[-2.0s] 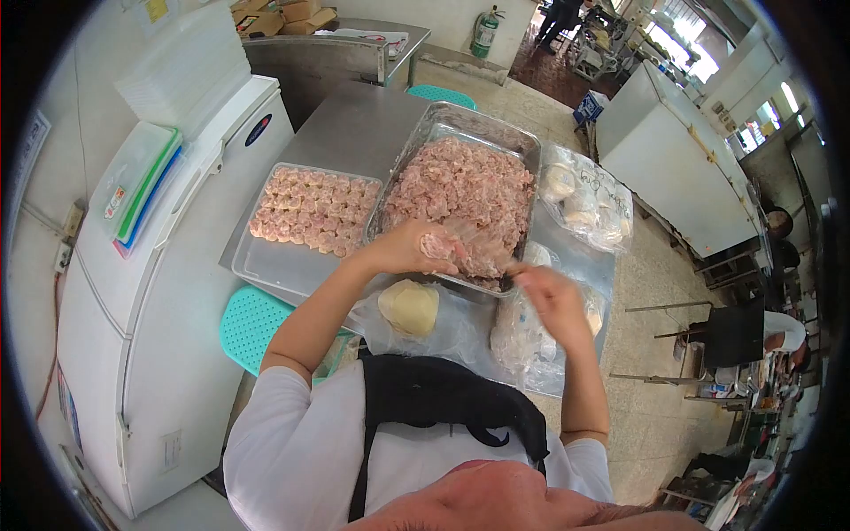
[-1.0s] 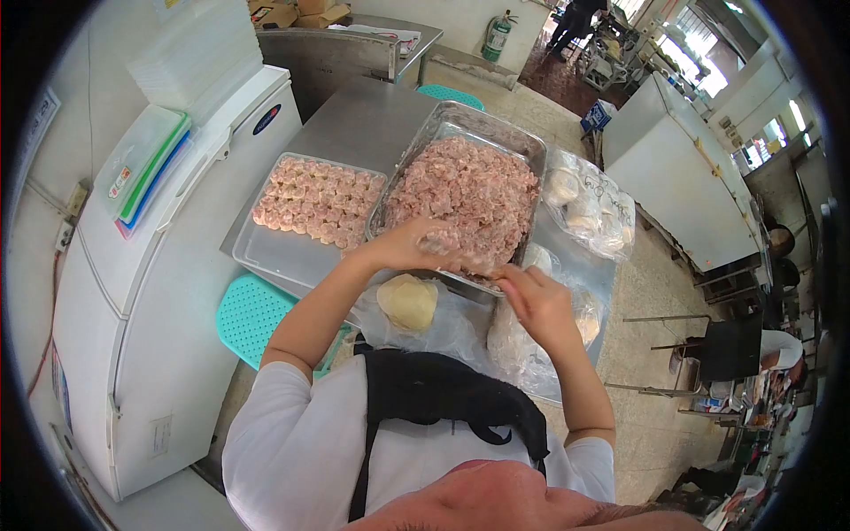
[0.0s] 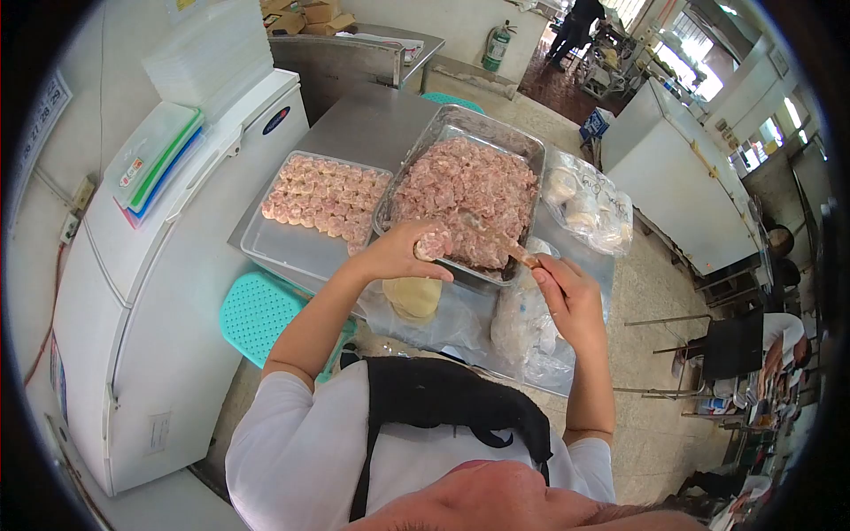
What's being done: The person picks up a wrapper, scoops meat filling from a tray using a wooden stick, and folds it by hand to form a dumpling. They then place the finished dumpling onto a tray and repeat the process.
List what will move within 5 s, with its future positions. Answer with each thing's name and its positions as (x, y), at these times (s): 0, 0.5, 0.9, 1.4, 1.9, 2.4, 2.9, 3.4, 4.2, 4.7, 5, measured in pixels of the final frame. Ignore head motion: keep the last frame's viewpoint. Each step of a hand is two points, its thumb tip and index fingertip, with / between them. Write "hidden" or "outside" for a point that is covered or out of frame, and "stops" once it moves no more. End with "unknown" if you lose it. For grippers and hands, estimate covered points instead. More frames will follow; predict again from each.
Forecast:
wooden stick: (510, 247) (472, 247) (467, 253) (471, 258) (493, 259) (525, 251) (492, 231) (475, 257) (470, 249) (463, 261) (467, 224)
meat dumpling: (430, 246) (333, 220) (331, 243) (341, 242) stops
dumpling wrapper with meat filling: hidden hidden hidden hidden hidden hidden (427, 289) (419, 278) (418, 269) (391, 231) (437, 210)
left hand: (448, 276)/(445, 245) (337, 234)/(335, 206) (335, 250)/(326, 220) (337, 252)/(332, 221) (320, 247)/(316, 219) (326, 234)/(325, 212) (425, 297)/(430, 283) (419, 264)/(423, 256) (421, 253)/(419, 257) (380, 210)/(396, 210) (417, 185)/(440, 184)
right hand: (535, 271)/(537, 258) (486, 272)/(489, 262) (476, 276)/(477, 268) (484, 284)/(485, 277) (509, 283)/(509, 274) (546, 257)/(554, 262) (499, 236)/(508, 242) (489, 253)/(497, 260) (478, 251)/(477, 257) (450, 269)/(463, 278) (472, 227)/(468, 226)

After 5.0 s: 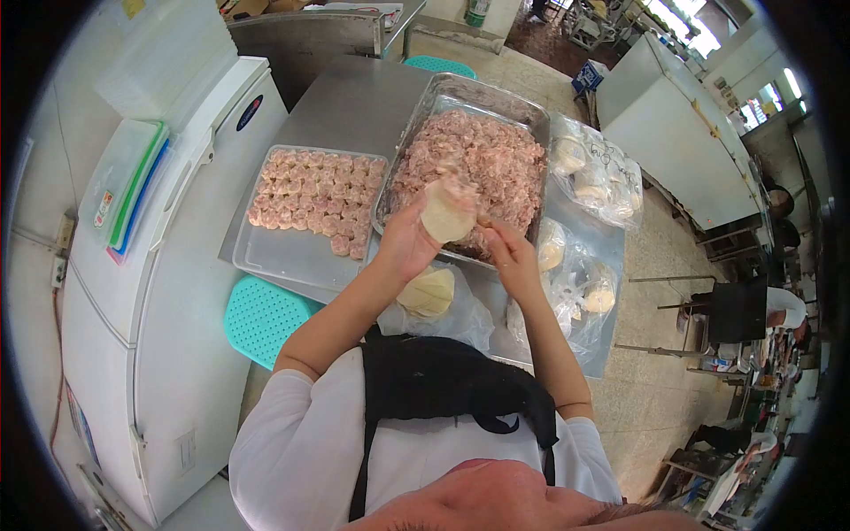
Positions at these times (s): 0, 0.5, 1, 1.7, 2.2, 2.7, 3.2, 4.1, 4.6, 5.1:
wooden stick: (481, 224) (466, 225) (494, 231) (475, 236) (513, 235) (475, 236) (460, 228) (491, 222) (500, 236) (528, 211)
dumpling wrapper with meat filling: (448, 212) (422, 200) (438, 198) (443, 222) (457, 218) (441, 224) (418, 212) (326, 242) stops
left hand: (422, 186)/(448, 181) (382, 161)/(425, 165) (452, 206)/(451, 157) (458, 241)/(447, 218) (469, 238)/(462, 204) (461, 248)/(453, 219) (439, 231)/(435, 207) (333, 253)/(310, 222) (307, 248)/(305, 219) (384, 249)/(394, 228)
right hand: (488, 229)/(482, 225) (496, 244)/(497, 229) (516, 231)/(513, 231) (507, 248)/(502, 235) (534, 248)/(538, 233) (511, 253)/(506, 234) (496, 247)/(497, 231) (503, 237)/(494, 236) (535, 247)/(534, 238) (544, 216)/(545, 217)

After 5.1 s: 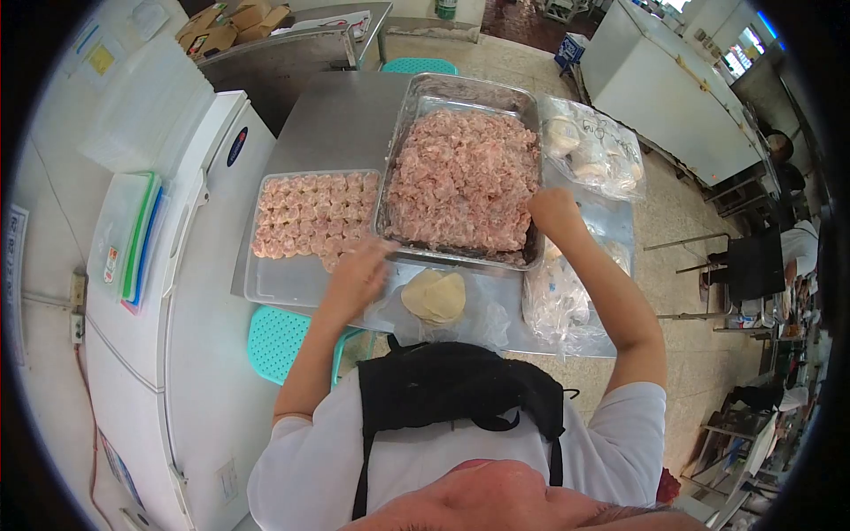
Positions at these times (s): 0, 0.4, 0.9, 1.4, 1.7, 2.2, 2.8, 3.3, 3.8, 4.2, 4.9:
wooden stick: (527, 202) (513, 256) (500, 235) (473, 217) (480, 219) (516, 236) (498, 232) (480, 215) (474, 228) (506, 218) (520, 235)
dumpling wrapper with meat filling: hidden (450, 294) (440, 253) (419, 195) (447, 197) (491, 215) (461, 218) (432, 206) (444, 205) (438, 201) (454, 225)
pale yellow dough wrapper: hidden hidden hidden hidden hidden (450, 241) (484, 311) stops
left hand: (387, 265)/(394, 243) (443, 304)/(448, 291) (432, 241)/(440, 238) (374, 170)/(421, 162) (391, 167)/(452, 162) (461, 236)/(464, 224) (438, 187)/(466, 188) (402, 176)/(430, 178) (410, 169)/(446, 176) (426, 181)/(439, 175) (471, 237)/(455, 209)
right hand: (544, 204)/(545, 205) (540, 260)/(550, 264) (517, 240)/(512, 252) (502, 237)/(505, 221) (499, 234)/(499, 218) (524, 253)/(515, 242) (518, 249)/(518, 236) (512, 236)/(515, 224) (506, 250)/(507, 238) (531, 233)/(529, 227) (544, 242)/(542, 230)

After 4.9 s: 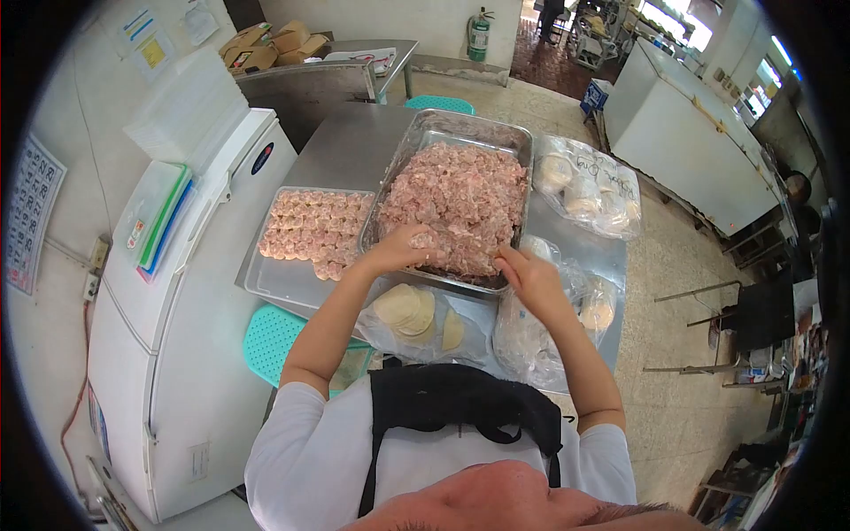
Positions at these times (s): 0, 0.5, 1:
wooden stick: (478, 252) (466, 271) (480, 259)
dumpling wrapper with meat filling: (425, 243) (434, 259) (415, 253)
left hand: (437, 254)/(430, 230) (450, 273)/(455, 245) (431, 273)/(428, 244)
right hand: (500, 260)/(502, 250) (496, 286)/(492, 273) (503, 273)/(504, 259)

